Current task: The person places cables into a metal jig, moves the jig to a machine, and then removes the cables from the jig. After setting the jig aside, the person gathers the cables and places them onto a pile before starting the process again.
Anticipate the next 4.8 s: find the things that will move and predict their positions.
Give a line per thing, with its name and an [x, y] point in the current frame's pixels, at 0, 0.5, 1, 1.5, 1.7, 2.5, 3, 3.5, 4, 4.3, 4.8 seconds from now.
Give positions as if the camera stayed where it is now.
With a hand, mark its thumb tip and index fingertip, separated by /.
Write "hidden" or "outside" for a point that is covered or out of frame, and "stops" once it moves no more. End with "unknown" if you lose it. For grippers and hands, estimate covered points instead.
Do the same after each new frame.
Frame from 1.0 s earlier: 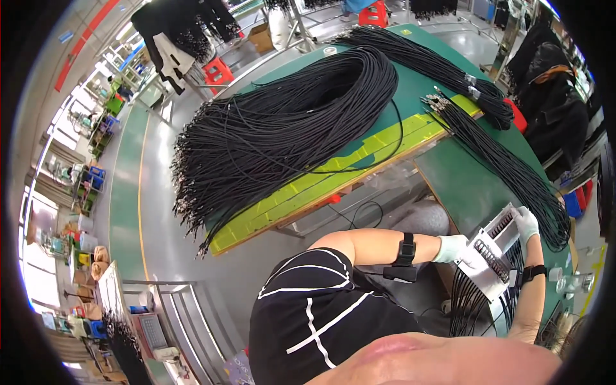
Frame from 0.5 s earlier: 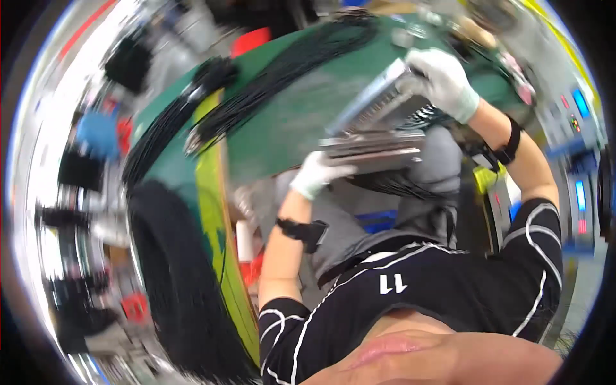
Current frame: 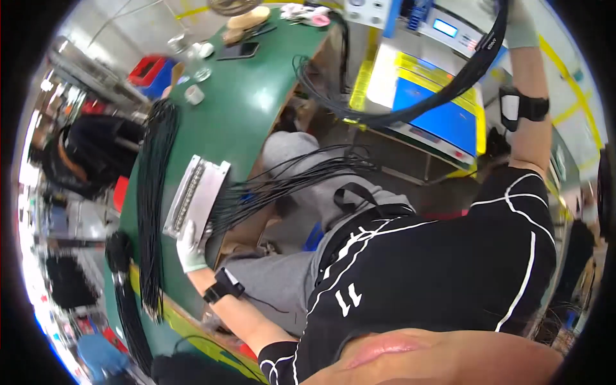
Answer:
metal cable jig: [319, 116] [445, 81] [440, 85] [442, 89] [438, 64] [438, 64] [438, 64] [438, 64] hidden hidden hidden
metal cable jig: [196, 199] [192, 209] [191, 212] [188, 213] [186, 211] [194, 214] [214, 204] [211, 197] [214, 206] stops
bunch of black cables: [424, 105] [434, 134] [430, 139] [430, 142] [439, 99] [439, 99] [439, 99] hidden hidden hidden hidden
bunch of black cables: [284, 188] [290, 189] [286, 193] [285, 193] [286, 192] [282, 191] [284, 192] [268, 195] [280, 193] [273, 211] [273, 209]
left hand: [190, 222]/[193, 214] [185, 229]/[184, 222] [184, 232]/[184, 225] [182, 234]/[183, 228] [181, 234]/[183, 228] [203, 244]/[188, 242] [221, 238]/[200, 241] [210, 236]/[187, 235] [190, 312]/[181, 312] [221, 254]/[189, 248] [222, 251]/[191, 242]
right hand: outside [465, 85]/[470, 92] [461, 89]/[470, 82] [465, 100]/[470, 99] [475, 147]/[473, 128] [362, 75]/[355, 68] [217, 172]/[235, 164] [188, 174]/[178, 157] [264, 179]/[272, 176] [244, 218]/[256, 234] [250, 219]/[258, 230]

